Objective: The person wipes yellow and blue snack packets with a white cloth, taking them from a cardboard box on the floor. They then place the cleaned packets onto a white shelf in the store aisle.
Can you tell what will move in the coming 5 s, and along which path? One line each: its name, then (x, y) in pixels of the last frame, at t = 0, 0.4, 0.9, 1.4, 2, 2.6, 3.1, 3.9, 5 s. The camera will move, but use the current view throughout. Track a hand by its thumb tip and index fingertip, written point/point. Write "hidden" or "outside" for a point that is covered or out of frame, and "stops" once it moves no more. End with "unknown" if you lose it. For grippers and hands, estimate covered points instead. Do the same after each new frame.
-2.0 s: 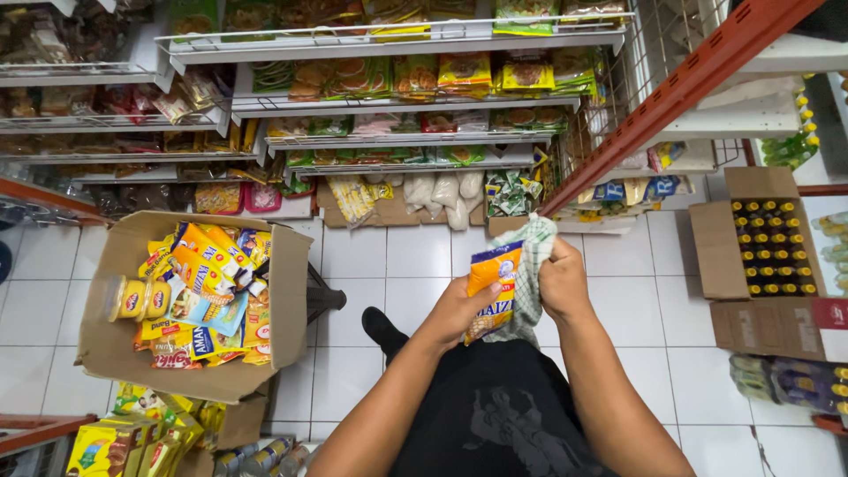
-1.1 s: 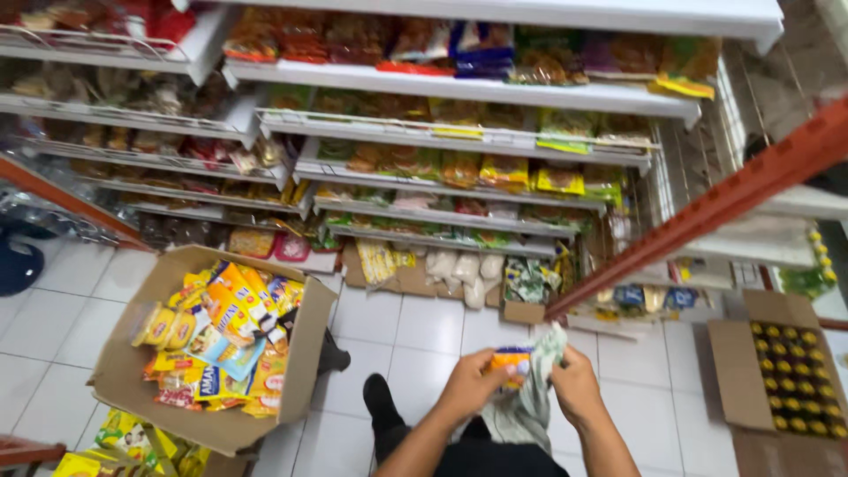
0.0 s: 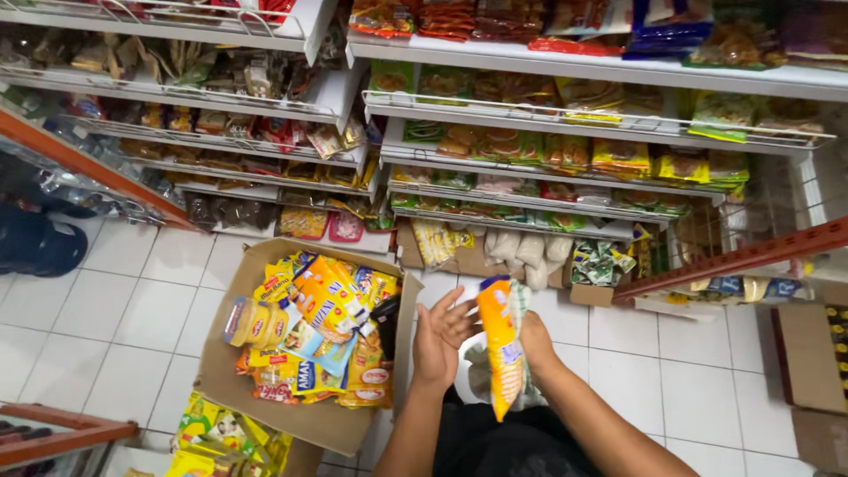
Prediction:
yellow and blue Maizena packet: (502, 344) (441, 315) (435, 293) (442, 281) (440, 267) (423, 268) (437, 266) (400, 311) (397, 272)
white and green checked cloth: (519, 325) (464, 319) (459, 308) (477, 294) (470, 301) (408, 309) (398, 312) (414, 271) (423, 277)
left hand: (434, 308)/(464, 292) (421, 303)/(454, 289) (417, 304)/(413, 257) (454, 326)/(435, 262) (427, 275)/(425, 230) (383, 285)/(412, 268) (416, 320)/(415, 289) (366, 288)/(405, 255) (382, 287)/(417, 246)
right hand: (505, 312)/(491, 316) (449, 331)/(453, 300) (445, 300)/(436, 287) (455, 290)/(444, 268) (458, 276)/(430, 265) (395, 362)/(378, 313) (393, 357)/(371, 312) (406, 268)/(389, 244) (401, 301)/(398, 253)

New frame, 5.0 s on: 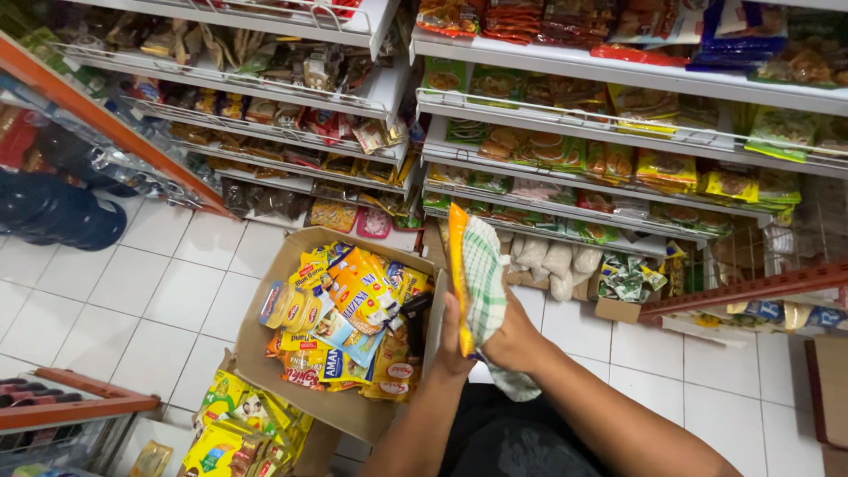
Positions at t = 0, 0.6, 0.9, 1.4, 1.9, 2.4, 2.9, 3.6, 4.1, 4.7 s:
yellow and blue Maizena packet: (458, 281) (479, 288) (488, 285) (505, 293) (505, 325) (519, 341) (518, 322) (519, 315) (501, 286) (497, 259)
white and green checked cloth: (485, 289) (501, 288) (517, 306) (525, 292) (550, 292) (565, 294) (558, 278) (564, 272) (532, 293) (516, 281)
left hand: (444, 295)/(477, 257) (494, 331)/(452, 250) (512, 340)/(470, 254) (547, 366)/(508, 269) (456, 292)/(476, 278) (481, 306)/(529, 303) (512, 310)/(521, 306) (520, 303)/(524, 288) (504, 290)/(503, 264) (486, 304)/(485, 250)
right hand: (462, 311)/(460, 262) (473, 294)/(470, 253) (494, 290)/(472, 264) (519, 281)/(501, 262) (541, 298)/(533, 294) (559, 293)/(552, 286) (558, 276)/(544, 282) (571, 266)/(558, 270) (526, 310)/(512, 301) (488, 303)/(495, 254)

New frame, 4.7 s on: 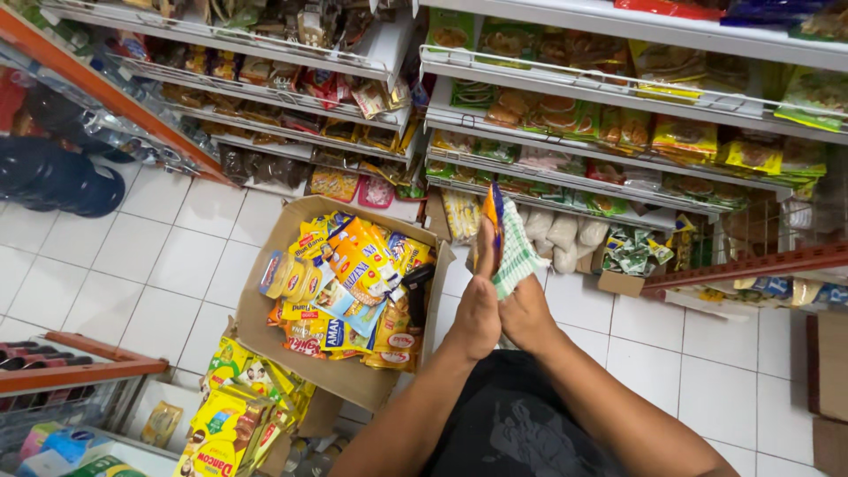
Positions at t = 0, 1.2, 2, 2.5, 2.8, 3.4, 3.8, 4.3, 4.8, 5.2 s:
yellow and blue Maizena packet: (494, 232) (490, 237) (516, 309) (517, 305) (470, 281) (464, 240) (469, 257) (513, 253) (491, 233) (606, 248)
white and green checked cloth: (515, 254) (545, 235) (563, 225) (609, 232) (525, 317) (484, 277) (485, 304) (502, 325) (477, 298) (590, 312)
left hand: (481, 282)/(482, 222) (538, 291)/(520, 228) (493, 279)/(541, 276) (488, 268)/(532, 254) (440, 250)/(482, 225) (461, 278)/(473, 241) (428, 261)/(483, 241) (494, 276)/(482, 213) (457, 235)/(500, 214) (547, 220)/(620, 223)
right hand: (485, 279)/(493, 226) (538, 246)/(511, 245) (555, 227)/(542, 237) (661, 198)/(641, 187) (538, 325)/(535, 305) (456, 334)/(453, 274) (480, 346)/(472, 303) (496, 269)/(485, 244) (471, 337)/(484, 274) (606, 320)/(656, 273)

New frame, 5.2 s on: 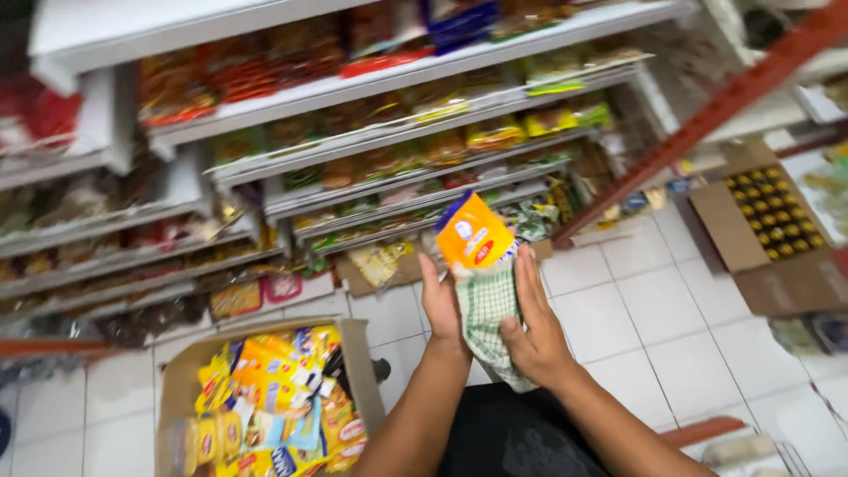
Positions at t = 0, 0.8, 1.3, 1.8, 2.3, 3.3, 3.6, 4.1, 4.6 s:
yellow and blue Maizena packet: (480, 252) (657, 263) (697, 278) (707, 298) (682, 275) (733, 270) (764, 249) (668, 230) (746, 274)
white and green checked cloth: (489, 315) (700, 287) (771, 258) (765, 234) (785, 252) (760, 208) (782, 217) (759, 255) (739, 240)
left hand: (421, 252)/(481, 226) (631, 232)/(668, 217) (676, 272)/(674, 265) (685, 236)/(720, 234) (675, 226)/(718, 221) (693, 214)/(725, 203) (804, 273)/(733, 197) (634, 218)/(679, 219) (769, 245)/(736, 210)
right hand: (503, 316)/(523, 256) (722, 253)/(695, 249) (777, 235)/(760, 235) (795, 215)/(748, 218) (829, 218)/(799, 212) (828, 244)/(751, 189) (818, 279)/(744, 213) (799, 303)/(736, 231) (742, 250)/(707, 224)

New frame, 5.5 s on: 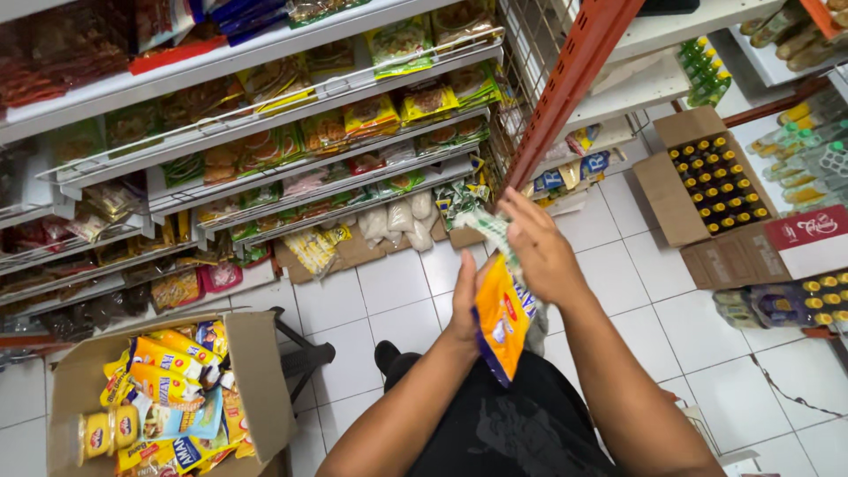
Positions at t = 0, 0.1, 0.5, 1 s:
yellow and blue Maizena packet: (504, 315) (518, 308) (478, 301) (470, 301)
white and green checked cloth: (497, 236) (509, 235) (553, 272) (499, 336)
left hand: (463, 255)/(523, 241) (453, 249)/(523, 238) (421, 261)/(498, 258) (420, 256)/(486, 241)
right hand: (515, 225)/(505, 202) (528, 216)/(507, 210) (557, 236)/(547, 240) (529, 270)/(495, 256)

